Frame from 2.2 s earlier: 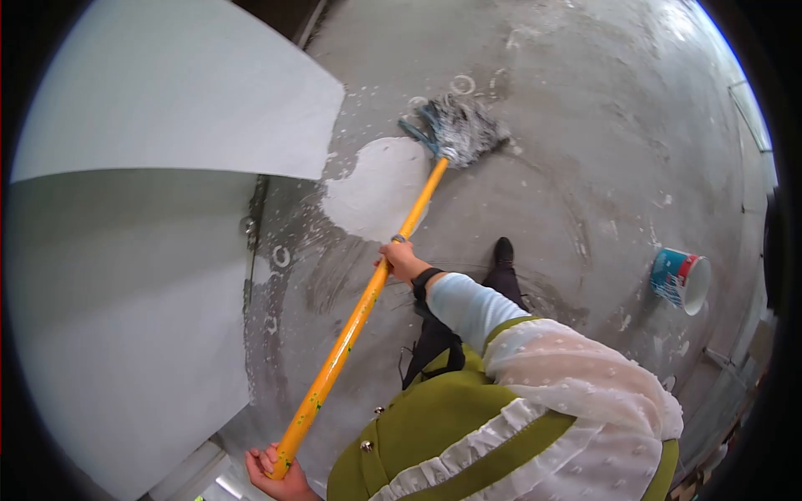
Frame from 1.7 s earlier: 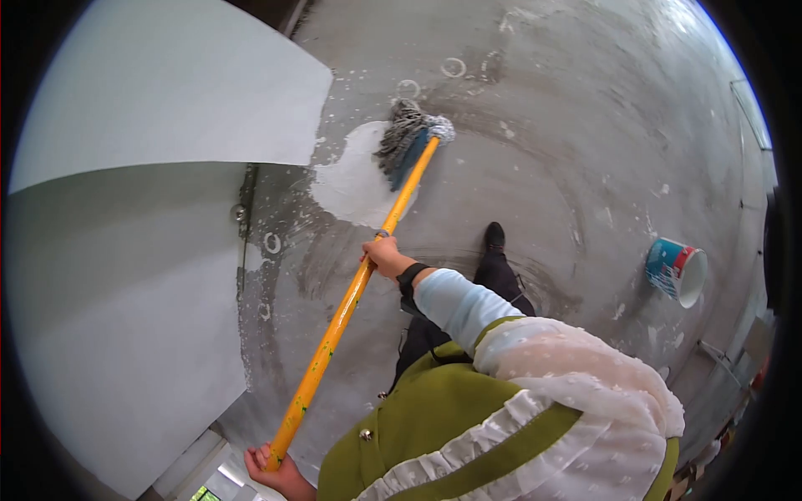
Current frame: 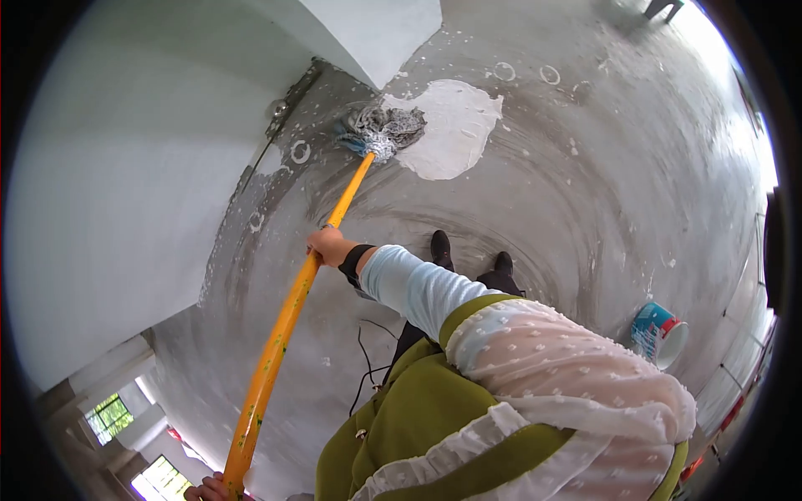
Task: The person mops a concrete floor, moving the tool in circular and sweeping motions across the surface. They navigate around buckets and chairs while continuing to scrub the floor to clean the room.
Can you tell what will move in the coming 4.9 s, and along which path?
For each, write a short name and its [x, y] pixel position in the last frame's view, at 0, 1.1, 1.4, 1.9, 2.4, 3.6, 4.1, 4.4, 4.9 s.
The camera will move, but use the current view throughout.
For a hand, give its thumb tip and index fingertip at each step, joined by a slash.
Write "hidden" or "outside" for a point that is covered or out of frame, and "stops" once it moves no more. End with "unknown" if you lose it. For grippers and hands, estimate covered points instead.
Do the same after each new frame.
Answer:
string mop with yellow handle: [307, 273] [615, 350] [590, 345] [332, 347] [317, 380] [490, 447] [407, 480] [354, 462] [293, 413]
left hand: [187, 494]/[198, 492] [655, 344]/[650, 350] [593, 383]/[589, 386] [161, 482]/[168, 477] outside outside outside outside [233, 457]/[236, 458]
right hand: [310, 240]/[309, 236] [596, 332]/[596, 334] [566, 313]/[567, 316] [351, 293]/[355, 289] [324, 321]/[334, 311] [477, 384]/[465, 391] [412, 415]/[407, 406] [384, 401]/[381, 395] [342, 370]/[340, 362]

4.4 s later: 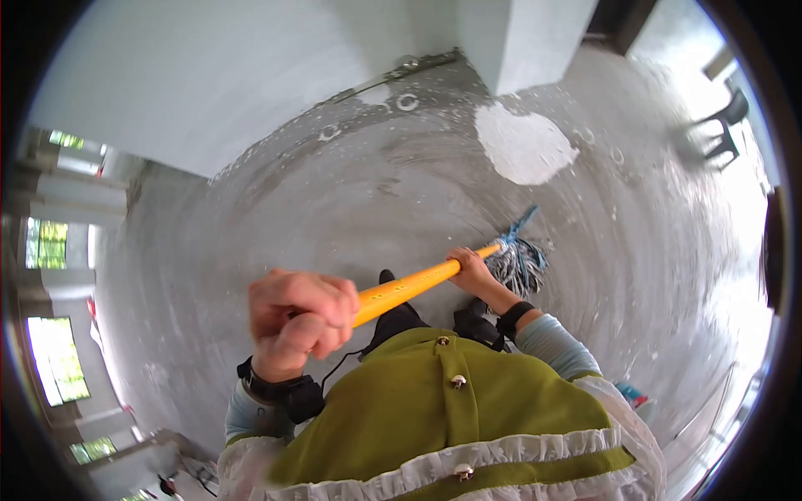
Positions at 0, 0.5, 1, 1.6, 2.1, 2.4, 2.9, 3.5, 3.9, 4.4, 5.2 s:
string mop with yellow handle: [439, 273] [339, 230] [300, 182] [179, 124] [164, 127] [162, 138] [206, 153] [255, 227] [195, 139] [168, 128] [276, 239]
left hand: [318, 307]/[329, 319] [237, 207]/[241, 211] [221, 144]/[224, 148] [108, 137]/[113, 140] [121, 138]/[122, 137] [105, 155]/[107, 153] [141, 129]/[145, 128] [205, 161]/[202, 166] [124, 104]/[127, 104] [96, 136]/[100, 140] [199, 207]/[199, 209]
right hand: [446, 272]/[448, 262] [395, 242]/[398, 234] [366, 210]/[367, 203] [208, 141]/[207, 142] [190, 137]/[188, 135] [180, 147]/[180, 145] [225, 167]/[229, 165] [291, 251]/[293, 249] [218, 154]/[220, 151] [192, 139]/[192, 135] [326, 256]/[330, 255]

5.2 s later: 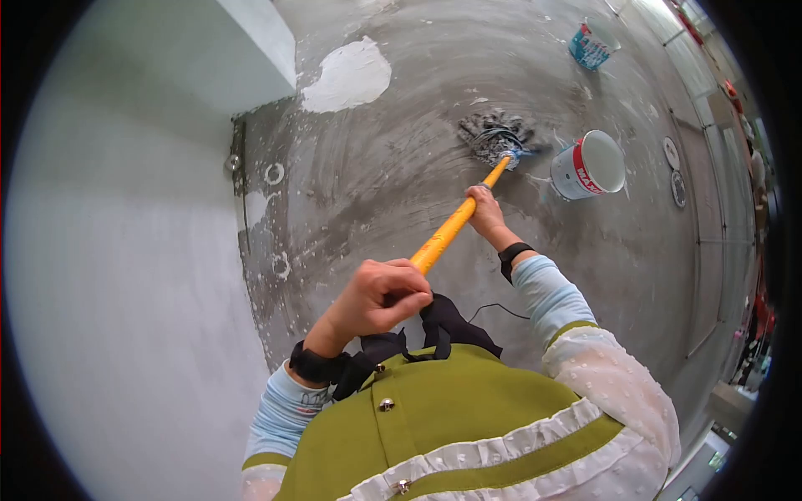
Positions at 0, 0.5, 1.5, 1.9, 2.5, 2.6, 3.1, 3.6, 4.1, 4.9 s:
string mop with yellow handle: [461, 215] [316, 265] [208, 412] [338, 349] [348, 378] [317, 411] outside outside outside [519, 452]
left hand: [417, 290]/[419, 295] [205, 345]/[227, 344] outside [212, 462]/[224, 466] [236, 450]/[247, 446] [225, 490]/[235, 481] outside outside outside [478, 494]/[491, 492]
right hand: [465, 207]/[466, 197] [362, 239]/[354, 232] [249, 394]/[244, 392] [383, 320]/[378, 315] [392, 347]/[388, 342] [362, 373]/[359, 370] [272, 491]/[269, 490] [278, 488]/[274, 487] [374, 471]/[372, 469] [518, 422]/[522, 419]

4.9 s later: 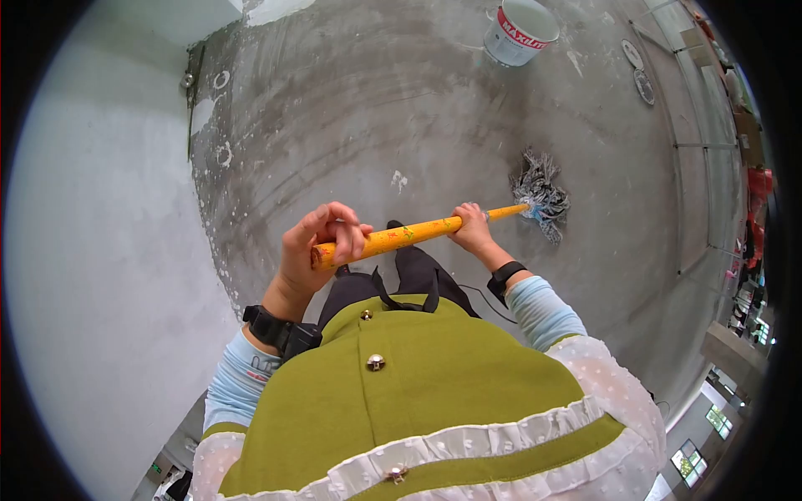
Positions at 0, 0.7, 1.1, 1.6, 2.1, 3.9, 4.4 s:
string mop with yellow handle: [441, 227] [205, 389] [190, 448] [234, 456] [445, 436] hidden [483, 421]
left hand: [323, 207]/[357, 220] [142, 481]/[147, 470] outside outside outside unknown
right hand: [452, 227]/[457, 221] [241, 357]/[238, 350] [214, 420]/[209, 418] [251, 424]/[246, 422] [433, 384]/[435, 381] unknown

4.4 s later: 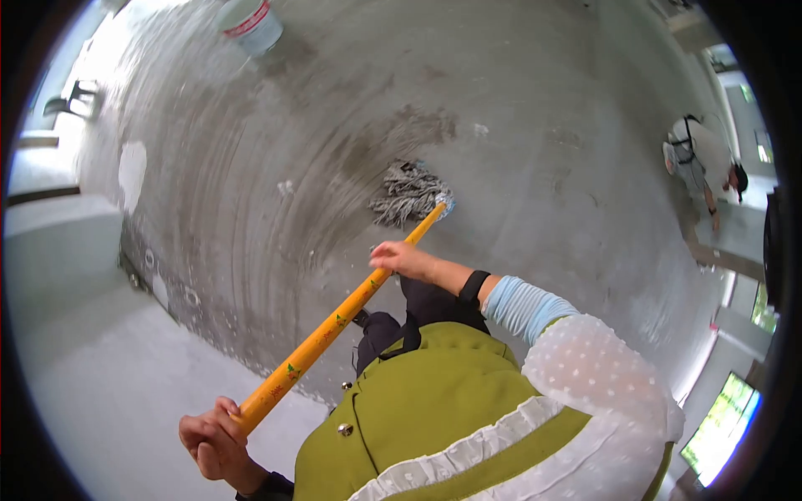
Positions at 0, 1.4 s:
string mop with yellow handle: [372, 283] outside
left hand: [205, 444]/[210, 434] outside
right hand: [377, 266]/[377, 261] [361, 479]/[365, 476]

